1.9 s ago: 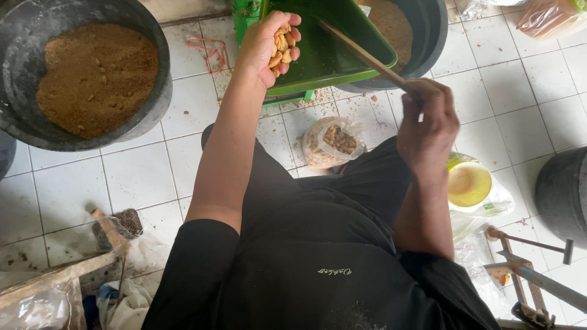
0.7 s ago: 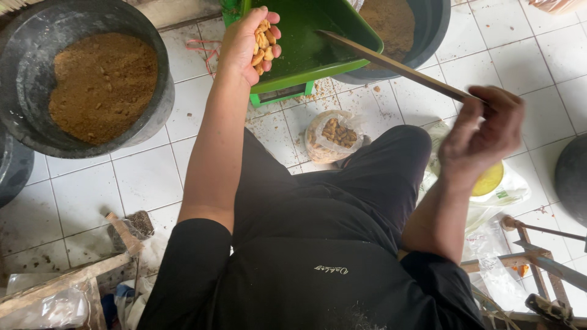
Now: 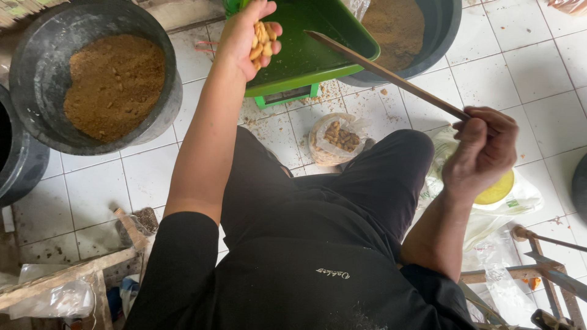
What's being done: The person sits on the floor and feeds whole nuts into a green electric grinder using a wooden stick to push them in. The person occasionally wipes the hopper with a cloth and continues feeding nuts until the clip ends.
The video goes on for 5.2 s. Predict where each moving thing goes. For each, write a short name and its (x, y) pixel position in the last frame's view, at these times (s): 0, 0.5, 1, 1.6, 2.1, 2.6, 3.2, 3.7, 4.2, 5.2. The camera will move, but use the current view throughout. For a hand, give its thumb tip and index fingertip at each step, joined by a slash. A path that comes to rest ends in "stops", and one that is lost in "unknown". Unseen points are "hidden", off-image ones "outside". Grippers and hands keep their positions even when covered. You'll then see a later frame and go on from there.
flat wooden stick: (394, 79) (343, 53) (307, 46) (366, 74) (373, 74) (332, 61) (299, 61) (375, 80) (406, 71) (310, 20)
handful of nuts: (262, 43) (261, 51) (257, 45) (281, 30) (236, 38) (252, 45) (255, 45) (279, 39) (274, 37) (266, 53)
left hand: outside/(273, 8) (256, 11)/(270, 10) (253, 8)/(270, 10) outside/(287, 21) outside/(238, 13) (244, 7)/(251, 22) (249, 9)/(255, 24) (288, 7)/(287, 16) (288, 11)/(287, 18) (262, 14)/(271, 14)
right hand: (481, 118)/(475, 116) (379, 76)/(385, 65) (343, 81)/(349, 71) (430, 102)/(439, 99) (416, 103)/(429, 100) (362, 99)/(372, 90) (328, 104)/(331, 97) (446, 130)/(449, 123) (450, 133)/(456, 126) (390, 33)/(391, 22)

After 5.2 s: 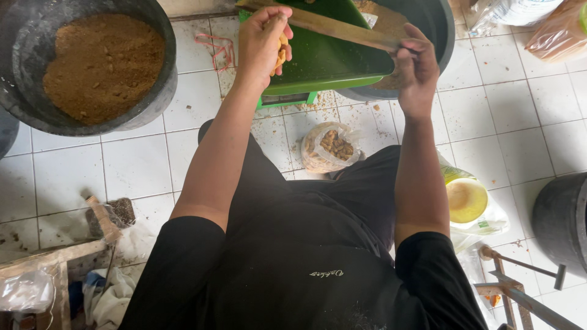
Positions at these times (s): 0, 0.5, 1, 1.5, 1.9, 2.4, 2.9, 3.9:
flat wooden stick: (330, 27) (317, 1) (317, 1) (317, 1) (317, 1) (317, 1) hidden hidden
handful of nuts: (280, 53) (284, 62) (274, 63) (270, 61) (281, 58) (301, 29) (324, 76) (351, 128)
left hand: (282, 15)/(290, 15) (296, 30)/(298, 38) (289, 33)/(290, 40) (286, 33)/(286, 40) (288, 28)/(293, 34) (272, 8)/outside (338, 26)/(336, 29) (342, 109)/(352, 114)
right hand: (402, 50)/(404, 39) (356, 113)/(353, 115) (331, 134)/(333, 130) (328, 129)/(329, 126) (343, 54)/(349, 56) (349, 16)/(313, 5) (330, 38)/(309, 34) (339, 117)/(339, 116)

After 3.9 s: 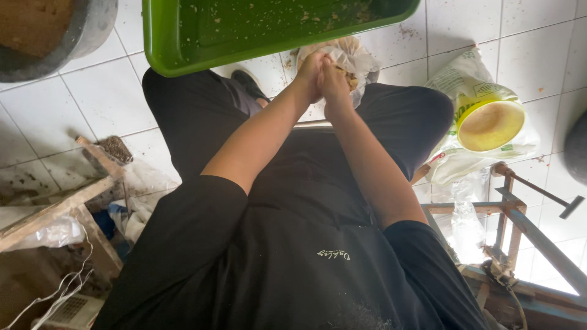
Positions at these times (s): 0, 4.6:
left hand: (331, 45)/(345, 52) outside
right hand: (327, 59)/(327, 54) (57, 177)/(28, 183)

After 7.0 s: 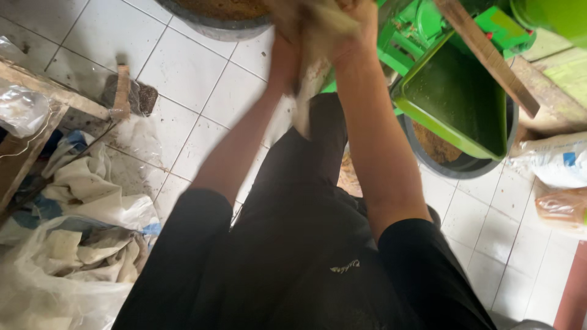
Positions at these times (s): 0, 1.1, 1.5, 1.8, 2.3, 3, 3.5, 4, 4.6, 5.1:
beige cloth rag: (314, 46) (224, 37) (272, 50) (192, 146) (281, 72) (250, 68) (271, 67) (290, 89) (237, 53) (294, 16)
left hand: (312, 34)/(286, 5) (224, 46)/(223, 48) (261, 85)/(291, 80) (282, 55)/(292, 46) (293, 110)/(288, 63) (236, 59)/(255, 50) (307, 107)/(304, 98) (317, 131)/(306, 129) (258, 75)/(276, 53) (269, 90)/(302, 89)
right hand: outside (290, 81)/(276, 52) (291, 51)/(296, 29) (245, 138)/(217, 135) (299, 83)/(287, 76) (308, 95)/(276, 86) (287, 115)/(298, 57) (348, 52)/(298, 66) (298, 101)/(278, 65) (311, 92)/(327, 64)

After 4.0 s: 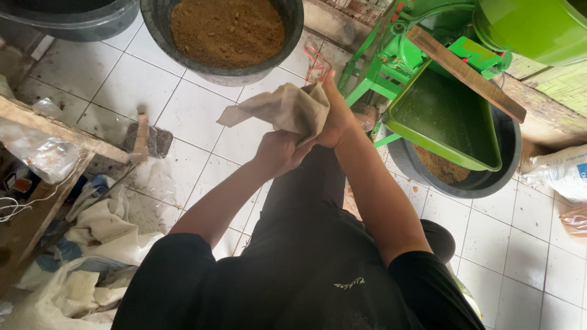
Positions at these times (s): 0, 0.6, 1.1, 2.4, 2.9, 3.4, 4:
beige cloth rag: (284, 108) (235, 77) (285, 48) (263, 89) (252, 66) (210, 67) (143, 226)
left hand: (311, 144)/(301, 143) (254, 94)/(270, 78) (264, 108)/(295, 107) (215, 74)/(210, 65) (295, 159)/(284, 123) (210, 92)/(201, 81) (133, 229)/(118, 233)
right hand: (333, 73)/(290, 89) (288, 112)/(270, 85) (304, 111)/(317, 87) (299, 143)/(308, 141) (314, 99)/(307, 112) (282, 167)/(277, 160) (373, 188)/(373, 178)

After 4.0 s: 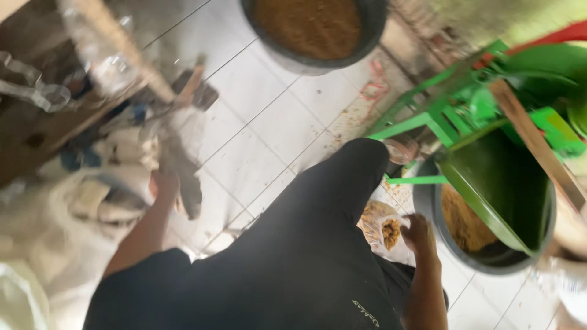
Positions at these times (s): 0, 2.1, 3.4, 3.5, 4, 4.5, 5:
handful of nuts: hidden hidden hidden hidden hidden outside (582, 208)
right hand: (400, 222)/(403, 212) (412, 234)/(408, 230) (398, 223)/(402, 217) (397, 224)/(402, 218) (413, 237)/(420, 229) (575, 246)/outside (575, 197)/(585, 194)

